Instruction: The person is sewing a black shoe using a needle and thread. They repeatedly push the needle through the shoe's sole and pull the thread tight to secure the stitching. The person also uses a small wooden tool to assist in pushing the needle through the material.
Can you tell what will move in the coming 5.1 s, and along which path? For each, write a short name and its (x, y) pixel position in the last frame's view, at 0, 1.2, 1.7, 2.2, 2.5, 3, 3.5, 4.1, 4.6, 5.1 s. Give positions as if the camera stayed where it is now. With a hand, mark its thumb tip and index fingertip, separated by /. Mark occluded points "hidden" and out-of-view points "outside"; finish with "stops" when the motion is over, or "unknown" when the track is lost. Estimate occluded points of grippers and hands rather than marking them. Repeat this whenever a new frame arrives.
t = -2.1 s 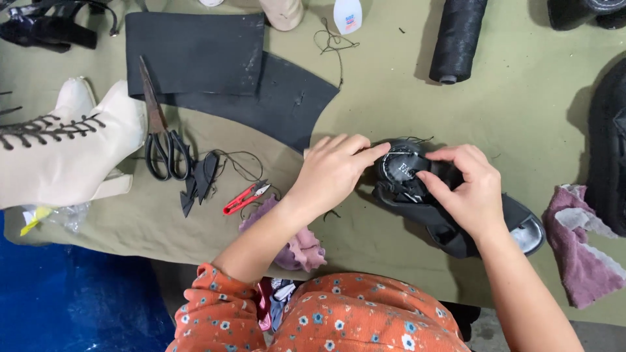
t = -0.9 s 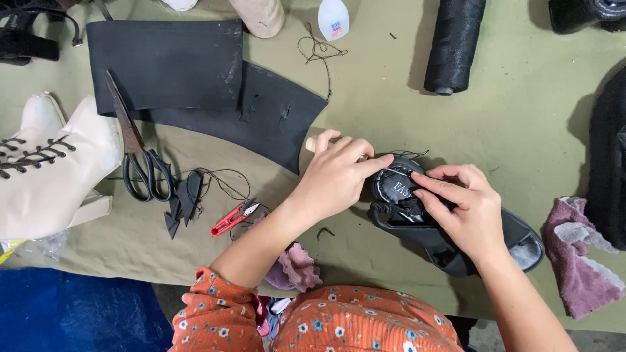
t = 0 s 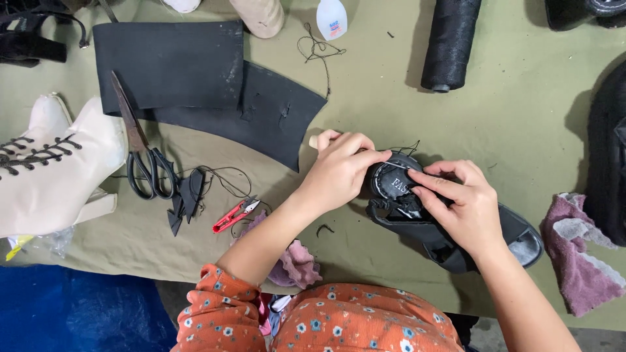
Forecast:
wooden-handled stitching awl: (362, 154) (338, 162) (365, 174) (373, 169) (376, 172) (377, 171) (375, 174) (377, 166) stops
black sewing thread: (406, 150) (406, 150) (404, 168) stops
left hand: (370, 160)/(385, 160) (348, 166)/(360, 166) (378, 178)/(375, 170) (392, 170)/(392, 167) (391, 170)/(393, 170) (391, 170)/(392, 171) (393, 171)/(395, 171) stops
right hand: (419, 186)/(414, 173) (419, 187)/(416, 176) (414, 175)/(413, 165) (414, 176)/(414, 172) (411, 174)/(413, 171) stops

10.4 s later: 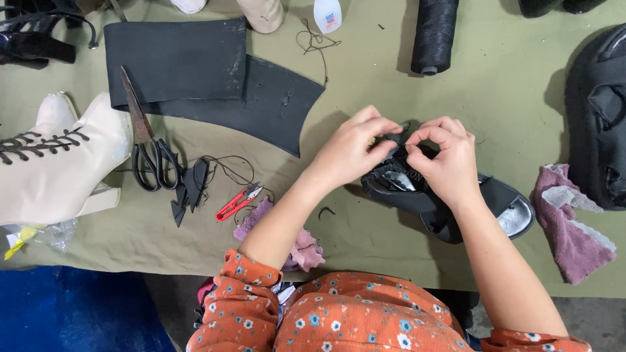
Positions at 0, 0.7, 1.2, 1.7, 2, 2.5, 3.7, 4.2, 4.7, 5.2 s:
black platform sandal: (440, 197) (440, 197) (444, 194) (436, 213) (420, 228) (389, 231) (411, 224) (408, 227) (406, 229) (417, 226)
wooden-handled stitching awl: (374, 143) (366, 153) (259, 213) (356, 211) (349, 208) (354, 214) (366, 177) (365, 187) (366, 187) (379, 182)
black sewing thread: (404, 144) (404, 149) (359, 184) (426, 160) (426, 160) (426, 160) (437, 160) (430, 181) (435, 193) (436, 170)
left hand: (392, 145)/(398, 132) (383, 161)/(384, 170) (268, 185)/(287, 177) (388, 202)/(370, 161) (374, 197)/(376, 174) (376, 205)/(382, 198) (390, 168)/(381, 169) (388, 183)/(382, 162) (391, 183)/(386, 164) (387, 183)/(392, 172)
right hand: (411, 148)/(411, 146) (444, 136)/(434, 133) (446, 185)/(450, 157) (429, 208)/(433, 175) (416, 246)/(422, 190) (422, 182)/(416, 176) (470, 155)/(460, 168) (493, 178)/(483, 191) (508, 185)/(496, 205) (449, 185)/(457, 172)

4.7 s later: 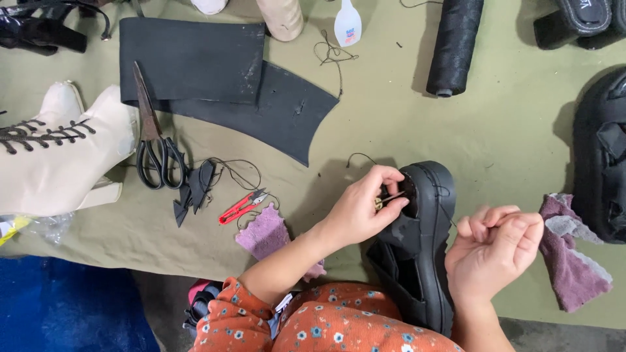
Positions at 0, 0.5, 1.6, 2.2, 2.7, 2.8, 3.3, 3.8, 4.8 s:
black platform sandal: (416, 249) (428, 246) (434, 248) (440, 247) (437, 245) (437, 245) (436, 260) (410, 275) (378, 258)
wooden-handled stitching awl: (377, 203) (390, 199) (386, 194) (387, 194) (330, 221) (313, 229) (362, 234) (383, 250) (314, 247)
black sewing thread: (447, 215) (448, 192) (444, 191) (445, 197) (461, 186) (468, 185) (423, 188) stops
left hand: (403, 201)/(399, 182) (397, 200)/(403, 190) (394, 194)/(399, 204) (398, 193)/(400, 205) (345, 218)/(342, 227) (328, 230)/(329, 246) (380, 239)/(397, 224) (400, 253)/(408, 228) (314, 254)/(334, 229)
right hand: (521, 214)/(507, 232) (460, 207)/(468, 195) (515, 197)/(498, 219) (522, 168)/(506, 197) (578, 173)/(552, 199) (585, 178)/(569, 195) (440, 247)/(463, 218) (409, 244)/(415, 211) (400, 245)/(396, 221)

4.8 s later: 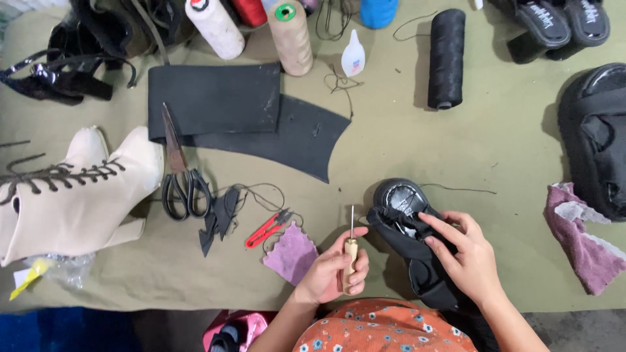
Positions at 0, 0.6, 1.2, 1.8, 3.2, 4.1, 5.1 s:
black platform sandal: (421, 244) (433, 244) (446, 253) (440, 247) (449, 229) stops
wooden-handled stitching awl: (350, 250) (355, 244) (333, 212) (387, 228) (392, 219) (401, 217) (397, 216)
left hand: (353, 255)/(366, 232) (359, 254)/(369, 230) (333, 234)/(332, 190) (394, 236)/(391, 212) (395, 225)/(393, 202) (406, 228)/(392, 223) (398, 223)/(385, 224)
right hand: (430, 240)/(423, 218) (432, 239)/(423, 216) (427, 267)/(424, 211) (416, 265)/(407, 225) (420, 248)/(412, 223) (425, 246)/(417, 223) (425, 245)/(417, 223)

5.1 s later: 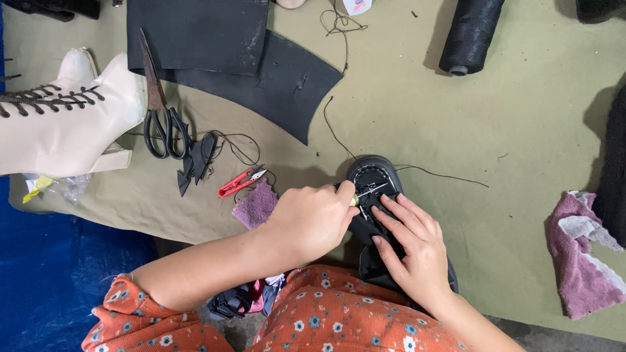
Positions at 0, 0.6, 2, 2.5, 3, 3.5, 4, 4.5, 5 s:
black platform sandal: (388, 230) (390, 231) (385, 209) (387, 208) (390, 206) (391, 205) (394, 205) (398, 204) (400, 205)
wooden-handled stitching awl: (352, 200) (352, 196) (373, 187) (373, 186) (375, 187) (376, 186) (380, 184) (384, 182) (390, 181)
left hand: (351, 208)/(337, 207) (353, 204)/(336, 201) (343, 195)/(350, 185) (353, 200)/(358, 183) (355, 198)/(360, 182) (355, 196)/(363, 182) (361, 191)/(367, 179) (371, 192)/(375, 177) (379, 193)/(379, 179)
right hand: (377, 236)/(374, 211) (379, 234)/(378, 209) (391, 220)/(396, 200) (399, 213)/(397, 199) (400, 214)/(400, 198) (403, 213)/(401, 199) (405, 213)/(401, 199) stops

